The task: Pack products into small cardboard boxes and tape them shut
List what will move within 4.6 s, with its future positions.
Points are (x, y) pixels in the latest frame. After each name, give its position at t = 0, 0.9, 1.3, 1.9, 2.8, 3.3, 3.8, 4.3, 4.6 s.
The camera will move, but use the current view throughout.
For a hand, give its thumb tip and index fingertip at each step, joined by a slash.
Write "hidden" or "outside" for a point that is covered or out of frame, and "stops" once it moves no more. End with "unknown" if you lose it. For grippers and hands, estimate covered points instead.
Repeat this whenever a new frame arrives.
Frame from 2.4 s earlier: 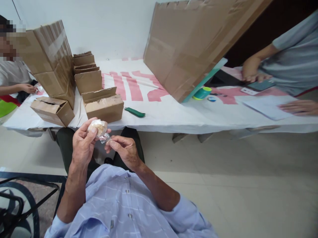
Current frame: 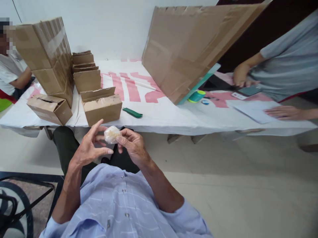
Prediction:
crumpled ball of clear tape: (112, 135) (104, 138) (97, 131) (142, 102) (161, 107) stops
small cardboard box: (102, 109) (102, 109) (102, 109) (102, 109) (104, 108) (102, 116) stops
left hand: (114, 153)/(107, 121) (108, 142)/(107, 131) (101, 136)/(97, 131) (97, 119)/(94, 112) (94, 116)/(89, 104) (96, 129)/(88, 108) (88, 128)/(88, 111) (94, 131)/(87, 109) (94, 131)/(86, 108)
right hand: (115, 137)/(116, 140) (110, 136)/(112, 141) (95, 130)/(97, 131) (143, 100)/(141, 105) (123, 102)/(120, 99) (111, 117)/(109, 115) (115, 130)/(112, 132) (107, 120)/(106, 122) (107, 122)/(105, 120)

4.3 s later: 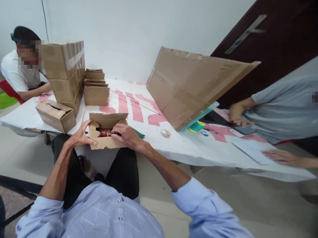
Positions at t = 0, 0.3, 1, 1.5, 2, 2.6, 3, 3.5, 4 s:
small cardboard box: (107, 134) (109, 133) (108, 132) (111, 127) stops
red snack packet: (105, 133) (105, 134) (105, 126) (111, 113) (113, 115) (109, 104) (107, 106) (105, 108) (107, 84)
left hand: (97, 144)/(94, 120) (97, 144)/(93, 119) (97, 141)/(92, 115) (103, 124)/(102, 104) (95, 117)/(107, 110) (99, 102)/(96, 99) (99, 103)/(93, 101) (98, 104)/(92, 104) (92, 82)/(83, 87)
right hand: (112, 134)/(111, 136) (110, 136)/(109, 134) (114, 119)/(113, 123) (121, 108)/(125, 115) (121, 106)/(118, 112) (121, 105)/(119, 102) (114, 107)/(114, 111) (112, 106)/(116, 113) (121, 91)/(119, 91)

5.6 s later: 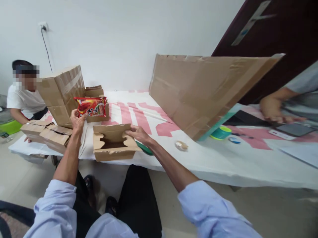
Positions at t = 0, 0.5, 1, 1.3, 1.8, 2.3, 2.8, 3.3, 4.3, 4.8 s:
small cardboard box: (115, 143) (118, 142) (103, 126) (97, 126) (97, 118) (99, 116) stops
small cardboard box: (58, 138) (58, 138) (58, 138) (58, 138) (58, 138) (58, 138) (66, 141) (71, 142) (111, 144) (119, 147)
red snack packet: (91, 106) (100, 120) (105, 116) (108, 113) (113, 109) (113, 109) (113, 109) hidden hidden hidden
left hand: (88, 113)/(80, 111) (97, 120)/(91, 115) (97, 146)/(97, 148) (101, 138)/(100, 141) (102, 125)/(100, 128) unknown
right hand: (124, 133)/(123, 131) (129, 135)/(126, 137) (116, 119)/(115, 119) (119, 138)/(118, 136) (121, 150)/(120, 150) (123, 150)/(121, 151) (123, 152)/(121, 153) (118, 150)/(117, 149) (125, 144)/(124, 144) (133, 151)/(132, 150)

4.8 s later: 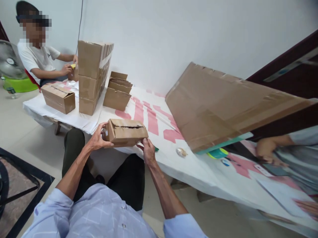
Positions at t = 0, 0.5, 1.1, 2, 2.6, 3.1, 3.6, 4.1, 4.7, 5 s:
small cardboard box: (127, 133) (124, 135) (128, 135) (137, 136) (124, 134) (124, 136) (124, 136) (124, 136) (124, 134) (120, 131)
green utility knife: (156, 149) (149, 142) (156, 132) (153, 127) (141, 127) (136, 127) (127, 123) (133, 124) (156, 123) (161, 128)
left hand: (113, 145)/(108, 123) (112, 146)/(107, 126) (116, 148)/(117, 128) (135, 156)/(130, 124) (114, 144)/(111, 126) (111, 144)/(112, 126) (111, 143)/(112, 125) (111, 143)/(112, 126) (110, 142)/(111, 121) (108, 138)/(109, 116)
right hand: (143, 138)/(140, 138) (149, 143)/(150, 141) (159, 136)/(157, 141) (158, 127)/(155, 136) (145, 129)/(143, 133) (137, 128)/(137, 130) (130, 123)/(132, 124) (135, 124)/(137, 124) (157, 123)/(159, 125) (162, 129)/(161, 132)

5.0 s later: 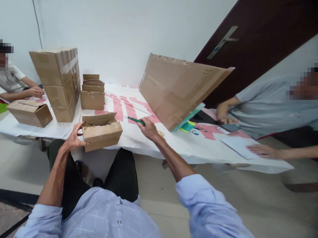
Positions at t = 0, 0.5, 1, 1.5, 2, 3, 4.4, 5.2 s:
small cardboard box: (102, 134) (102, 132) (101, 134) (103, 134) (98, 130) (97, 127) (99, 133) (99, 135)
green utility knife: (138, 121) (131, 131) stops
strip of clear tape: hidden hidden hidden (105, 107) (138, 124) hidden hidden hidden
left hand: (90, 144)/(86, 122) (91, 140)/(86, 120) (90, 143)/(86, 122) (91, 145)/(87, 123) (89, 135)/(83, 117) (87, 133)/(83, 119) (87, 140)/(85, 121) (86, 142)/(85, 122)
right hand: (137, 122)/(137, 124) (124, 119)/(123, 118) (91, 112)/(94, 117) (103, 99)/(106, 109) (136, 122)/(138, 128) (159, 129)/(157, 130) (161, 133)/(163, 134) (106, 135)/(106, 132)

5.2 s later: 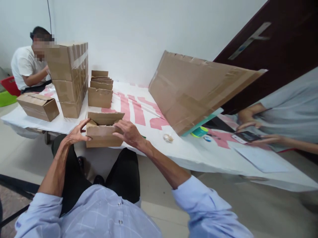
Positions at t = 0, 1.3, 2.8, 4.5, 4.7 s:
small cardboard box: (104, 132) (106, 133) (107, 135) (106, 125) (109, 129)
green plastic jar: hidden (101, 131) (106, 106) (86, 82) (87, 95)
left hand: (91, 139)/(91, 119) (95, 143)/(92, 120) (108, 119)/(100, 97) (93, 97)/(82, 83) (93, 105)/(83, 94)
right hand: (112, 133)/(112, 130) (104, 135)/(101, 131) (119, 106)/(113, 92) (120, 122)/(120, 123) (124, 124)/(124, 126)

